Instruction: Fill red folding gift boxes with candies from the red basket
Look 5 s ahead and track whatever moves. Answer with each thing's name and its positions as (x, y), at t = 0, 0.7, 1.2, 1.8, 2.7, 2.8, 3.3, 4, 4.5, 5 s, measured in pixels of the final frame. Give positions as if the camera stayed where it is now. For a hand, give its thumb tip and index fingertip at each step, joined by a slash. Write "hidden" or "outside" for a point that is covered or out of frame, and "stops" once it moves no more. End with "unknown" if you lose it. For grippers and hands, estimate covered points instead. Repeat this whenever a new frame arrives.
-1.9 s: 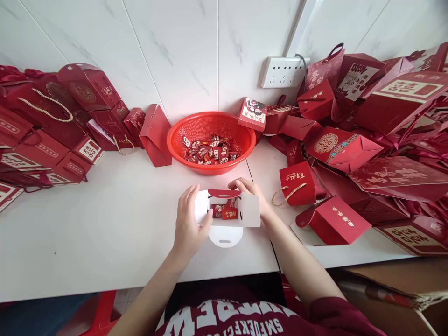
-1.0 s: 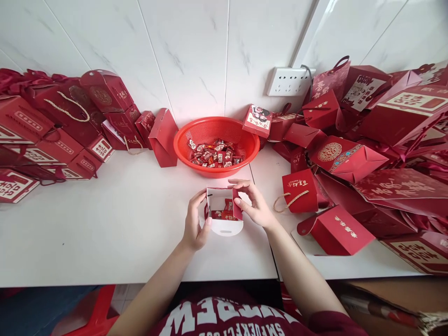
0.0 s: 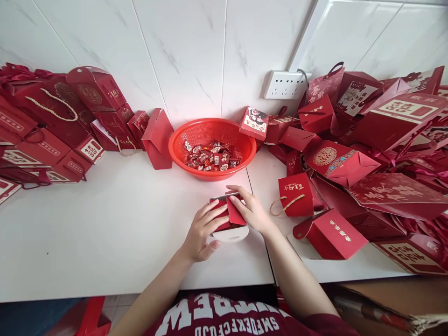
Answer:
small red gift box with dark cord handles: (228, 217) (218, 221) (218, 223) (148, 203) (115, 144) (114, 145) (117, 148) stops
red gift box with gold emblem and blue pattern: (339, 162) (339, 162) (339, 162) (339, 162) (339, 162) (339, 162) (339, 162) (339, 162) (339, 162) (221, 203)
red gift box with gold lettering and rope handle: (296, 195) (296, 195) (296, 195) (296, 195) (296, 195) (296, 195) (296, 195) (296, 195) (289, 191) (275, 197)
left hand: (222, 243)/(231, 217) (205, 220)/(213, 209) (214, 240)/(221, 220) (152, 210)/(148, 194) (124, 148)/(112, 142) (124, 147)/(112, 141) (125, 149)/(113, 142) (128, 134)/(104, 115) (195, 196)/(204, 180) (219, 208)/(222, 184)
right hand: (233, 197)/(226, 187) (223, 206)/(215, 208) (223, 209)/(220, 215) (227, 202)/(221, 205) (221, 203)/(216, 208) (220, 203)/(216, 208) (219, 205)/(216, 212) (246, 187)/(243, 181) (290, 197)/(288, 178) (238, 185)/(233, 174)

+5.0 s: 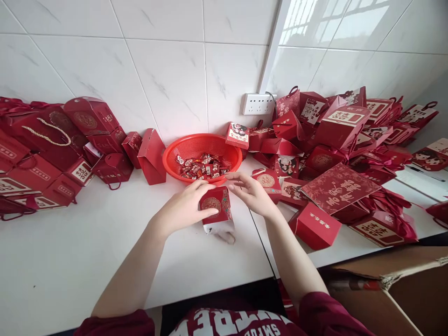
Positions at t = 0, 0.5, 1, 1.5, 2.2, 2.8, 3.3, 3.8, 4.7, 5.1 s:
red gift box with gold emblem and blue pattern: (217, 209) (214, 215) (210, 212) (207, 233) (219, 234) hidden hidden hidden hidden hidden
red gift box with gold lettering and rope handle: (270, 185) (270, 185) (270, 185) (270, 185) (270, 185) (270, 185) (270, 185) (270, 185) (236, 214) (209, 227)
left hand: (216, 209)/(216, 189) (203, 216)/(209, 193) (205, 223)/(217, 198) (198, 182)/(192, 193) (184, 166)/(190, 173) (193, 177)/(196, 182) (195, 181)/(200, 184) (189, 182)/(193, 185) (200, 189)/(204, 192) (206, 199)/(210, 198)
right hand: (230, 186)/(225, 178) (224, 226)/(215, 192) (219, 219)/(217, 196) (218, 212)/(221, 219) (227, 205)/(233, 214) unknown

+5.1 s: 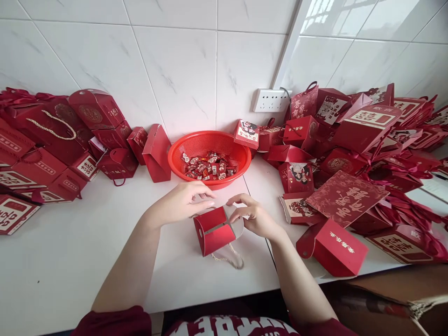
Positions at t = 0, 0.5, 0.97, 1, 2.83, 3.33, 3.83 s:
red gift box with gold lettering and rope handle: (215, 231) (220, 220) (214, 214) (214, 214) (217, 209) (215, 207) (215, 205)
left hand: (214, 203)/(217, 201) (197, 212)/(192, 212) (200, 210)/(201, 206) (199, 207)/(200, 203) unknown
right hand: (247, 217)/(230, 225) (251, 209)/(240, 210) (241, 221)/(237, 219) (240, 222)/(236, 220) (230, 207)/(239, 215) (230, 204)/(239, 213) (228, 202)/(236, 213)

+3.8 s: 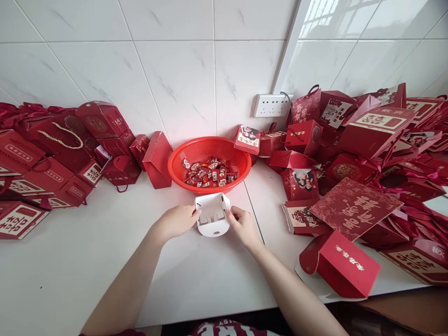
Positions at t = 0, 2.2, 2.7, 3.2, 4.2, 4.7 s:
red wrapped candy with pale print: hidden hidden hidden (222, 172) (216, 226) (216, 226)
left hand: (201, 209)/(192, 221) (209, 244)/(211, 210) (208, 244)/(212, 217) (208, 244)/(210, 217) (209, 244)/(213, 214) (210, 243)/(213, 220)
right hand: (227, 210)/(234, 222) (230, 156)/(217, 158) unknown

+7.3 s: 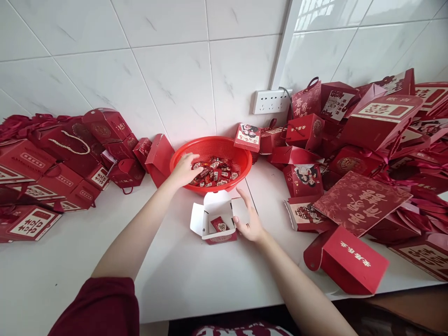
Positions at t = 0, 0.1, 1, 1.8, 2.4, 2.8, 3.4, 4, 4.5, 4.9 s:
red and white wrapped candy: hidden hidden (215, 164) (209, 229) stops
red candy packet with yellow print: hidden hidden hidden hidden hidden hidden (217, 166) (208, 183) (222, 229) (222, 229)
left hand: (202, 168)/(200, 155) (209, 169)/(209, 162) (215, 164)/(213, 164) (202, 171)/(203, 174) (206, 164)/(208, 163) (207, 175)/(208, 166) (213, 173)/(221, 170) (219, 185)/(226, 183) (215, 175)/(218, 172) (214, 168)/(224, 164)
right hand: (233, 217)/(238, 189) (232, 217)/(237, 189) (230, 215)/(234, 188) (229, 220)/(233, 192) (228, 218)/(232, 191) stops

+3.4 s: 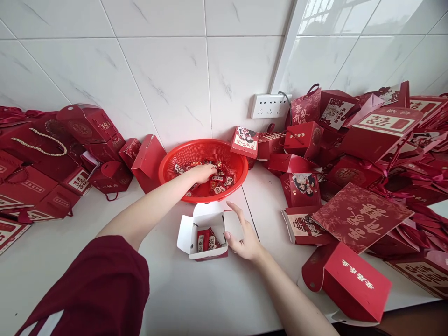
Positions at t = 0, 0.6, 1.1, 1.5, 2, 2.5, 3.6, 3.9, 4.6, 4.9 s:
red gift box with gold lettering and rope handle: (208, 234) (208, 239) (211, 241) (207, 237) (208, 235) (208, 234) (206, 239) (213, 267) (216, 251) (206, 250)
red candy packet with yellow print: (212, 172) (202, 195) (217, 250) stops
left hand: (208, 179)/(216, 177) (215, 200)/(223, 197) (210, 185)/(214, 180) (209, 175)/(220, 171) (213, 179)/(212, 176) (213, 181)/(211, 180) (212, 168)/(212, 157) (184, 203)/(189, 195) (205, 275)/(204, 226) (203, 280)/(193, 217)
right hand: (224, 233)/(227, 203) (225, 234)/(228, 205) (224, 236)/(227, 207) (222, 234)/(226, 204) (223, 234)/(226, 203) (223, 234)/(227, 203) (222, 245)/(225, 210) (235, 292)/(244, 234) (236, 259)/(242, 215) (227, 250)/(226, 217)

